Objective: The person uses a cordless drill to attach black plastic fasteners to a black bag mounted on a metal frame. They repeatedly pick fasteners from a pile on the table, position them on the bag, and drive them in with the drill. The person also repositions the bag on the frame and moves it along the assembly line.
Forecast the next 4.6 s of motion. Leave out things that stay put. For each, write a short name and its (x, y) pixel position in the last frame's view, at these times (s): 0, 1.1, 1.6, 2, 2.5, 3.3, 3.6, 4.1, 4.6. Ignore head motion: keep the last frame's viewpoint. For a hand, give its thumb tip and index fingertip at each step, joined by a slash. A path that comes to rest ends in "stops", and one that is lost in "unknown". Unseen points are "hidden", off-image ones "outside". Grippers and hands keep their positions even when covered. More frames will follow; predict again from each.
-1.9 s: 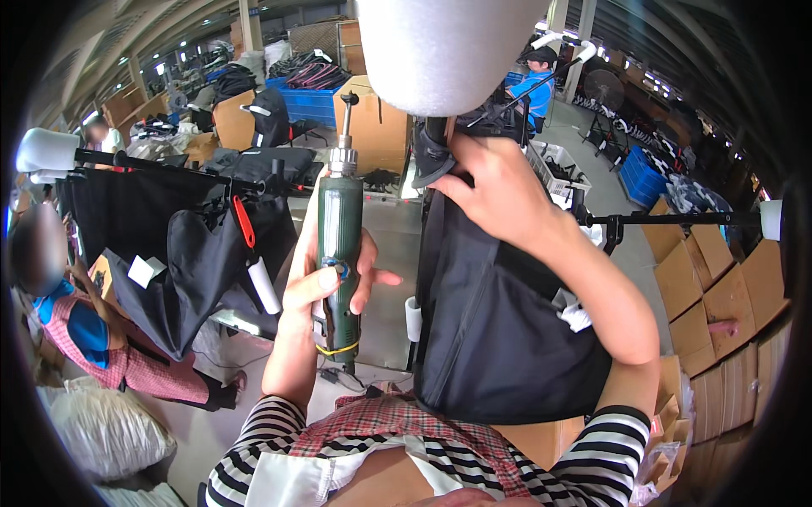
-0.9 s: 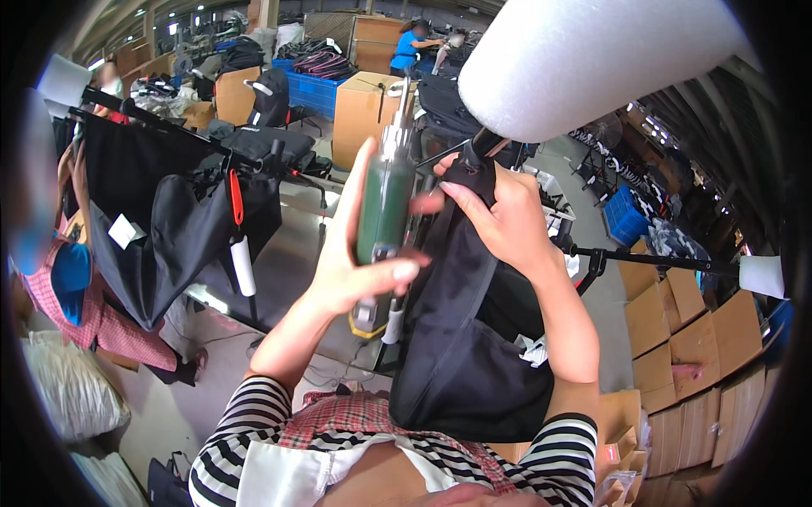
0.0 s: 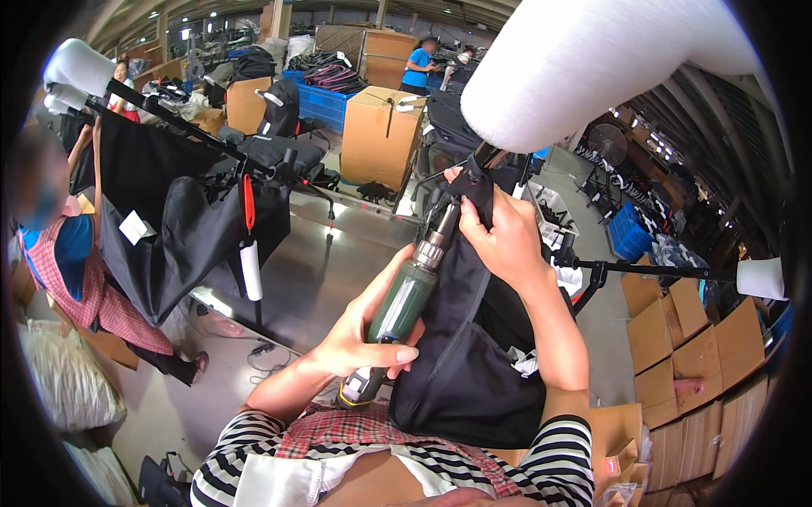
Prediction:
green electric drill: (402, 304) (413, 306) (402, 310) hidden hidden (481, 360) (470, 364) (492, 342) (502, 339)
metal stroller frame with black fabric: (472, 317) (481, 322) (478, 329) (490, 298) (490, 298) (490, 298) (490, 298) (492, 283) (526, 291)
left hand: (414, 357)/(408, 251) (413, 333)/(433, 264) (393, 332)/(422, 265) (339, 376)/(345, 358) (393, 383)/(393, 373) (479, 333)/(491, 340) (476, 342)/(490, 330) (502, 328)/(506, 307) (508, 337)/(518, 304)
right hand: (462, 204)/(463, 175) (469, 198)/(465, 173) (464, 203)/(463, 169) (476, 506)/(500, 392) outside/(539, 437) (446, 384)/(446, 378) (431, 354)/(430, 347) (639, 489)/(639, 484) (603, 393)/(599, 387)

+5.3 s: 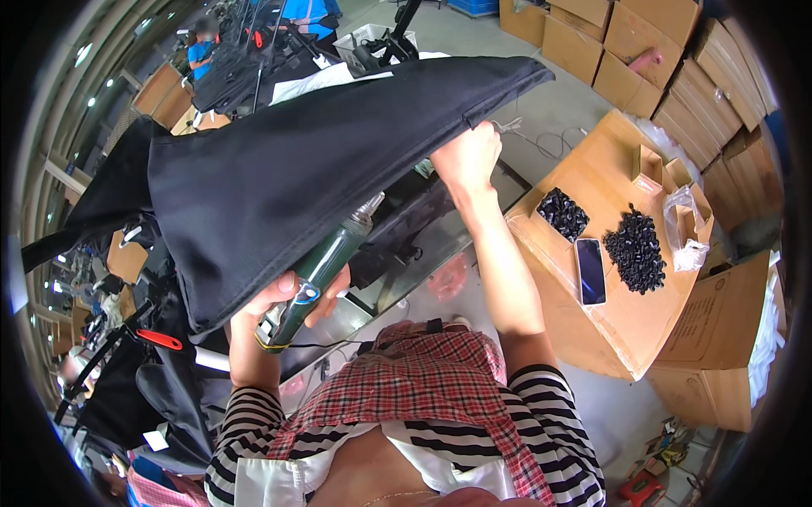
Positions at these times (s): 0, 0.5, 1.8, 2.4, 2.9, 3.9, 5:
green electric drill: (324, 266) hidden (365, 350) (377, 270) (389, 262) (415, 308) (445, 283)
metal stroller frame with black fabric: (330, 165) (344, 203) (170, 346) stops
metal stroller frame with black fabric: (247, 70) (247, 70) (247, 70) (292, 67) (305, 73) (367, 112) (380, 124)
left hand: (283, 285)/(341, 212) (331, 316)/(361, 268) (368, 333)/(365, 329) (377, 261)/(376, 278) (392, 242)/(391, 254) (425, 294)/(415, 280) (464, 283)/(453, 273)
right hand: (433, 122)/(444, 122) (538, 128)/(535, 117) (264, 254)/(258, 247) (338, 30)/(350, 29) (362, 45)/(361, 46) (405, 191)/(403, 179) (600, 175)/(593, 146)

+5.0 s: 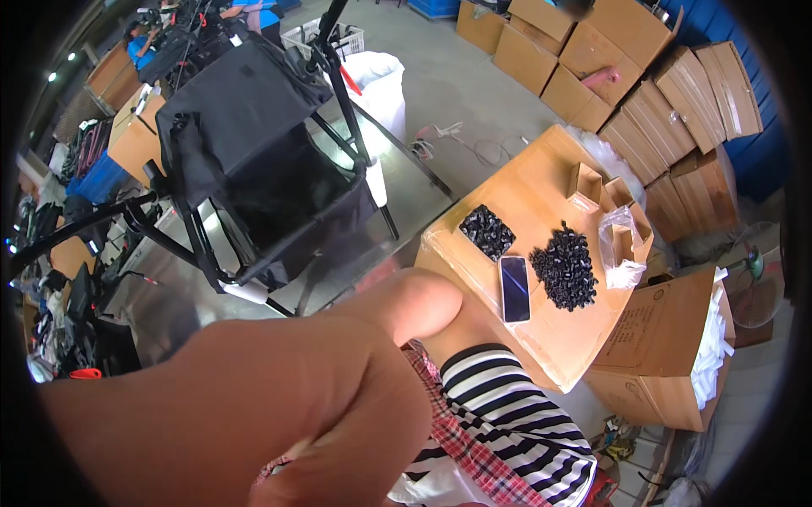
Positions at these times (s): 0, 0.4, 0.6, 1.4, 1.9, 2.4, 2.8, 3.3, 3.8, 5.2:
green electric drill: (306, 343) (318, 334) (322, 341) (319, 347) (219, 345) (195, 331) (175, 327) (151, 290) (154, 275) (143, 300)
metal stroller frame with black fabric: (254, 158) (254, 158) (254, 158) (254, 158) (254, 158) (254, 158) (181, 165) (206, 147) (187, 156) (193, 132)
small black plastic fastener: hidden hidden hidden hidden (216, 223) (195, 230) (158, 244) (134, 214) (132, 203) (103, 242)
left hand: (322, 350)/(321, 328) (326, 348)/(325, 324) (329, 348)/(329, 324) (333, 347)/(324, 311) (245, 386)/(207, 297) (213, 365)/(186, 290) (176, 369)/(178, 281) (145, 326)/(158, 254) (153, 305)/(155, 241) (141, 325)/(138, 267)

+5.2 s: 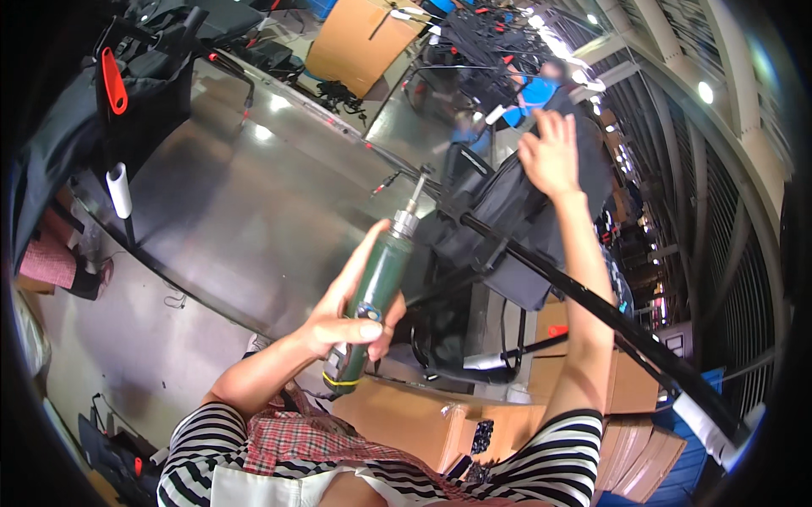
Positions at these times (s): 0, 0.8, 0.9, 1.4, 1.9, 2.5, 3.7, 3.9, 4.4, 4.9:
green electric drill: (377, 289) (372, 447) (381, 459) (370, 427) (379, 394) (402, 420) (496, 482) (501, 474) (504, 465) (441, 467)
metal stroller frame with black fabric: (514, 228) (477, 352) (469, 343) (447, 327) (519, 387) (500, 374) (513, 392) (514, 389) (514, 391) (467, 340)
small black plastic fastener: (426, 170) (504, 303) (540, 324) (533, 248) (518, 226) (559, 273) (651, 379) (654, 370) hidden hidden
left hand: (380, 336)/(380, 226) (354, 497)/(380, 368) (351, 506)/(401, 396) (334, 479)/(398, 361) (350, 446)/(398, 321) (386, 489)/(425, 315) outside/(545, 399) outside/(548, 395) outside/(537, 375) outside/(447, 484)
right hand: (520, 146)/(525, 140) (490, 448)/(500, 434) (499, 382)/(507, 360) (448, 307)/(471, 304) (682, 332)/(695, 313) (604, 338)/(634, 302) (652, 351)/(683, 319) (651, 351)/(685, 321) (645, 359)/(679, 327) (511, 428)/(512, 427)

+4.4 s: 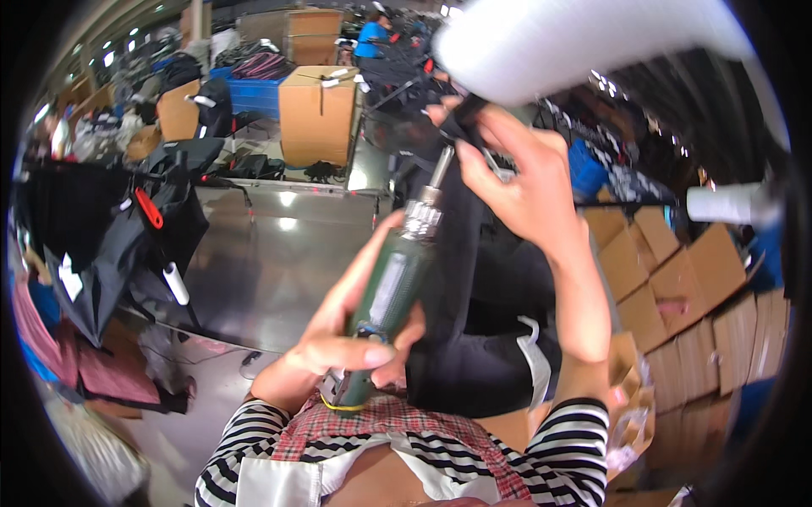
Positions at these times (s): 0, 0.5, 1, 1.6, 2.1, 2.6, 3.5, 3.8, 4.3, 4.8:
green electric drill: (387, 294) (403, 356) (391, 357) (440, 371) (400, 359) (389, 357) (303, 292) (260, 284) (304, 279) (322, 270)
metal stroller frame with black fabric: (482, 285) (454, 279) (454, 279) (454, 279) (454, 279) (454, 279) (470, 280) (471, 288) (473, 285) (454, 273)
small black plastic fastener: hidden hidden hidden (549, 262) (499, 259) (497, 255) (355, 132) (292, 119) (326, 125) (322, 112)
left hand: (393, 363)/(392, 223) (352, 417)/(421, 375) (372, 416)/(404, 306) (432, 442)/(454, 313) (391, 434)/(420, 305) (375, 429)/(409, 292) (263, 340)/(333, 214) (228, 338)/(289, 229) (288, 319)/(316, 220) (320, 306)/(323, 216)
right hand: (462, 154)/(456, 110) (577, 354)/(578, 353) (547, 381)/(550, 378) (547, 275)/(550, 256) (501, 273)/(502, 252) (497, 271)/(501, 248) (358, 349)/(343, 330) (385, 198)/(367, 185) (431, 153)/(438, 125) (393, 164)/(378, 139)

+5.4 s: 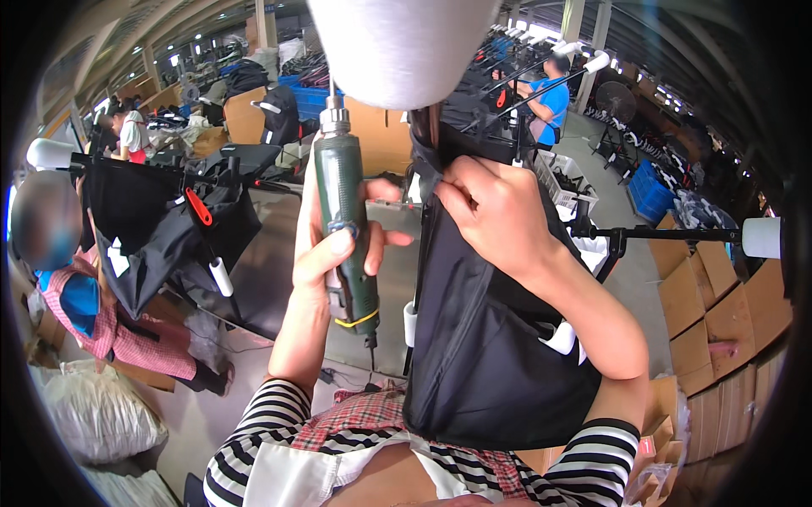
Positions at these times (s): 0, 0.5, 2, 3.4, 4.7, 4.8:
green electric drill: (344, 215) (370, 205) (610, 337) (566, 417) (695, 343) (697, 340)
metal stroller frame with black fabric: (495, 317) (493, 309) (593, 325) (599, 318) (576, 257) (586, 251)
small black plastic fastener: (350, 93) (359, 58) (635, 237) hidden hidden hidden
left hand: (344, 232)/(346, 151) (394, 230)/(350, 130) (625, 358)/(603, 279) (588, 409)/(576, 384) (711, 345)/(689, 314) (714, 340)/(692, 308)
right hand: (444, 182)/(457, 185) (441, 184)/(474, 101) (633, 238)/(637, 217) (695, 331)/(693, 323) (727, 405)/(727, 400) (731, 415)/(732, 408)

